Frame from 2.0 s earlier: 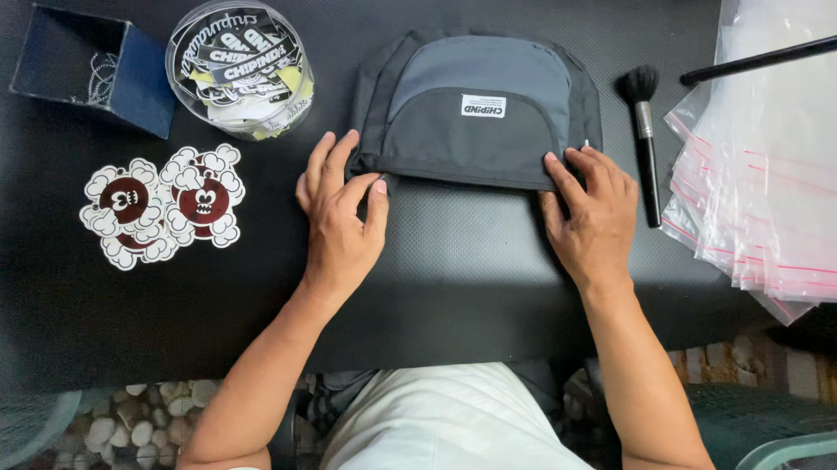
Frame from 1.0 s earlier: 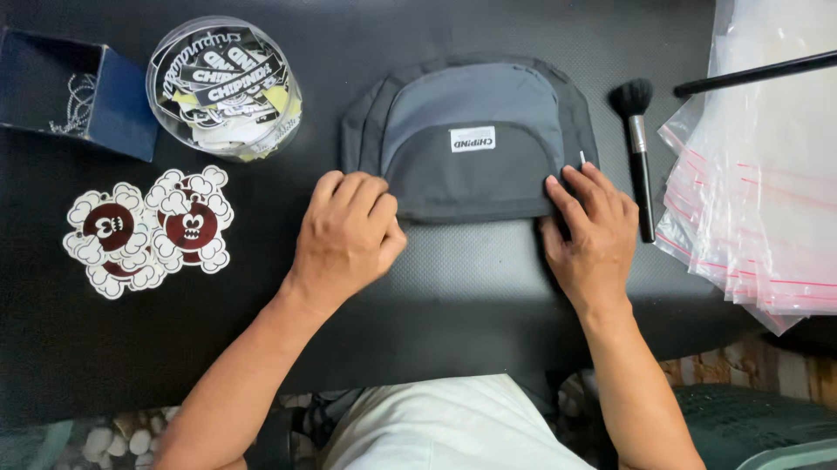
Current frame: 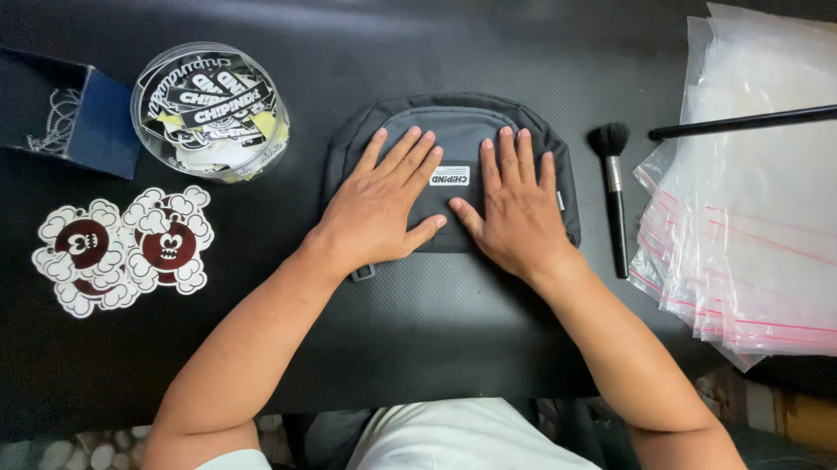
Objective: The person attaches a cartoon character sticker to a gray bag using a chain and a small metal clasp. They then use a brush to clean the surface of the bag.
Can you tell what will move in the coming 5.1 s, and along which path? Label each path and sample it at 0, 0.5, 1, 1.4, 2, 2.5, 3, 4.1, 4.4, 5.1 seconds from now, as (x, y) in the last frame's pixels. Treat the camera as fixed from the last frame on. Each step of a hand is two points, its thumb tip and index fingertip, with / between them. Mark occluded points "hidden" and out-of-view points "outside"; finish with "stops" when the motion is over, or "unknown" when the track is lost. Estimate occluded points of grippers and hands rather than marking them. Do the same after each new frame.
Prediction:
red and white cartoon character sticker: (167, 244) (167, 244) (167, 244) (167, 244) (167, 244) (167, 244) (161, 246) (264, 210) (385, 198) hidden
left hand: (442, 224)/(441, 152) (445, 223)/(431, 147) (424, 184)/(422, 139) (385, 202)/(378, 165) (371, 246)/(360, 204) (374, 250)/(351, 199) (403, 240)/(382, 194) (374, 248)/(352, 220) (362, 264)/(327, 208) (317, 273)/(291, 225)
right hand: (447, 204)/(487, 145) (448, 170)/(473, 115) (446, 172)/(472, 115) (447, 171)/(472, 115) (445, 171)/(473, 113) (310, 205)/(302, 184) (182, 289)/(154, 215) (298, 197)/(292, 156) (408, 206)/(425, 185) (69, 120)/(63, 126)

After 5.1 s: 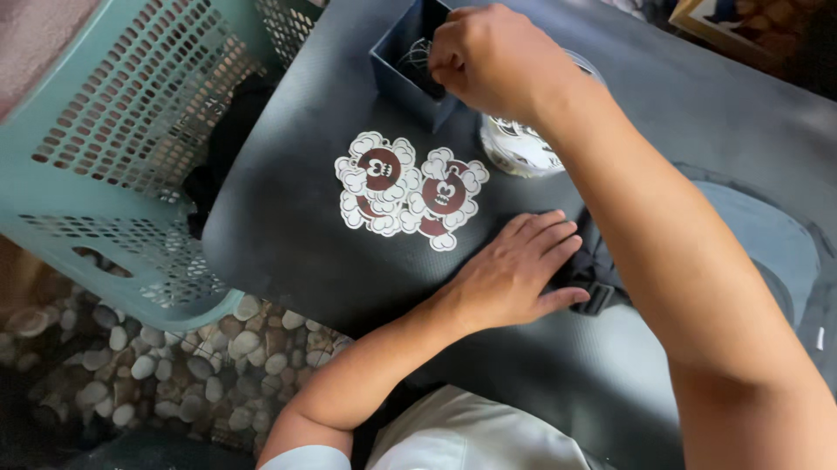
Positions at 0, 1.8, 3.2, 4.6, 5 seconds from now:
short silver ball chain: hidden hidden (440, 36) (674, 238) (755, 241)
left hand: (587, 297)/(579, 242) (582, 287)/(576, 238) (385, 112)/(391, 119) (652, 248)/(637, 243) (649, 282)/(641, 236)

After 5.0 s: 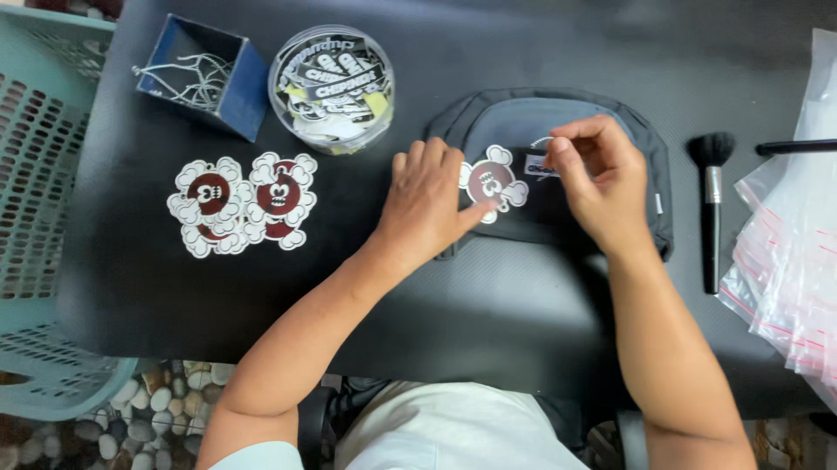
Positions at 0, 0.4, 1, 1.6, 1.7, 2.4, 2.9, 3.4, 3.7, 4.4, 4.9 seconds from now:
red and white cartoon character sticker: (490, 184) (514, 140) (504, 142) (502, 145) (503, 145) (503, 144) (504, 147) (505, 147) (504, 148) (504, 147) (497, 146)
short silver ball chain: (545, 140) (552, 151) (521, 169) (508, 175) (507, 176) (505, 175) (503, 179) (503, 180) (502, 180) (499, 180) (494, 173)
left hand: (485, 211)/(456, 172) (511, 129)/(504, 105) (496, 122)/(486, 126) (498, 125)/(486, 129) (498, 125)/(486, 129) (498, 124)/(487, 129) (501, 128)/(489, 131) (503, 130)/(489, 131) (502, 131)/(491, 132) (507, 130)/(495, 134) (495, 124)/(486, 137)
right hand: (557, 143)/(555, 136) (566, 152)/(562, 145) (525, 170)/(531, 168) (511, 177)/(515, 178) (510, 178)/(514, 179) (507, 181)/(508, 176) (503, 183)/(505, 180) stops

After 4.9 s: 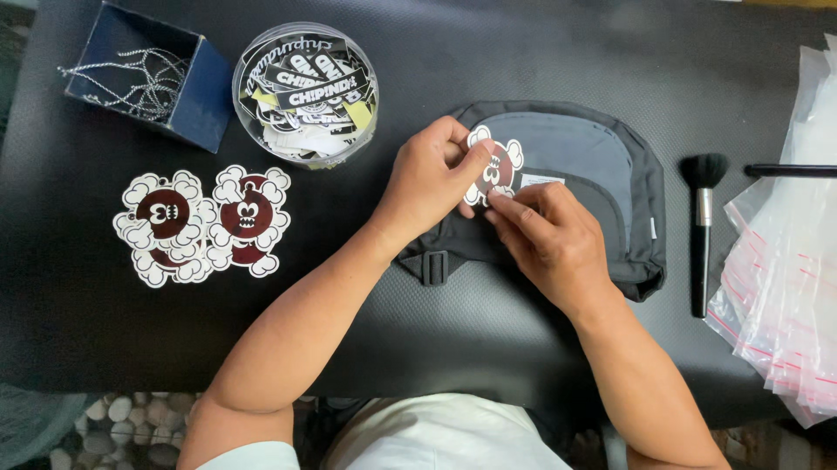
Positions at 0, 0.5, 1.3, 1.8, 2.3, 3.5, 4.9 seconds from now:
red and white cartoon character sticker: (490, 168) (511, 159) (503, 183) (469, 200) (460, 210) stops
short silver ball chain: (488, 198) (509, 190) (496, 210) (452, 235) (438, 245) stops
left hand: (490, 146)/(479, 159) (491, 183)/(503, 162) (485, 213)/(478, 211) (437, 244)/(432, 247) (431, 261)/(424, 250) (420, 258)/(406, 253) (416, 250)/(402, 272)
right hand: (499, 207)/(495, 202) (515, 195)/(518, 189) (503, 214)/(512, 212) (471, 232)/(475, 227) (449, 254)/(449, 252) (446, 236)/(456, 243) (440, 242)/(454, 250)

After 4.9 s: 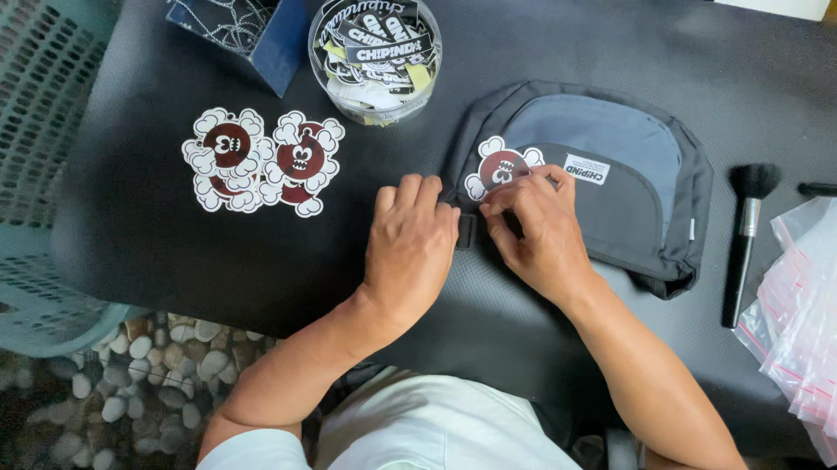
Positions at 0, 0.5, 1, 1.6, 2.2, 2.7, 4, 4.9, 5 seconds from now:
left hand: (457, 210)/(439, 229) (464, 213)/(452, 216) (465, 217)/(453, 211) (468, 215)/(454, 212) (456, 220)/(454, 216) (467, 212)/(458, 208) (462, 214)/(448, 216) (459, 197)/(449, 198) (458, 193)/(448, 197)
right hand: (481, 205)/(494, 213) (487, 200)/(499, 209) (483, 203)/(495, 212) (479, 204)/(490, 213) (483, 202)/(494, 213) (482, 203)/(494, 214) (481, 206)/(478, 204) stops

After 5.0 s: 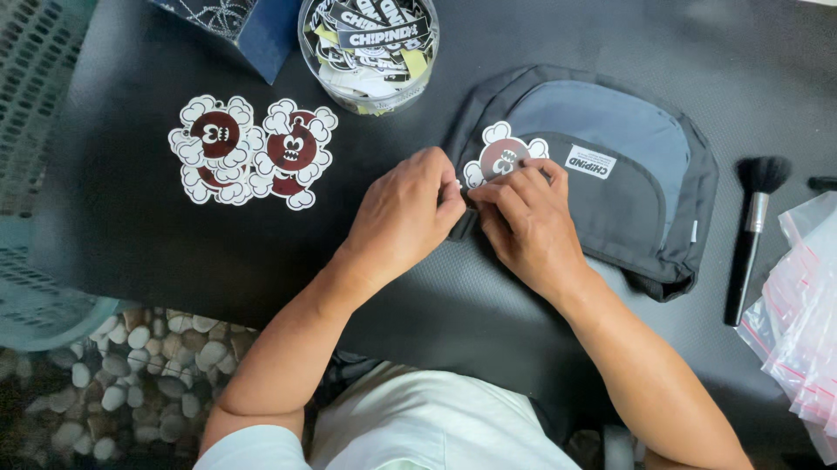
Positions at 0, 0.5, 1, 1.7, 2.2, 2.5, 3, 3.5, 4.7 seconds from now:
left hand: (454, 187)/(444, 191) (446, 184)/(440, 192) (438, 200)/(438, 197) (449, 206)/(448, 211) (460, 209)/(465, 203) (463, 207)/(464, 199) (458, 209)/(454, 202) stops
right hand: (482, 200)/(476, 196) (479, 199)/(477, 194) (474, 203)/(472, 192) (458, 205)/(466, 193) (463, 203)/(472, 194) (466, 203)/(472, 193) (464, 201)/(471, 190) (473, 199)/(470, 192) (476, 202)/(486, 200)

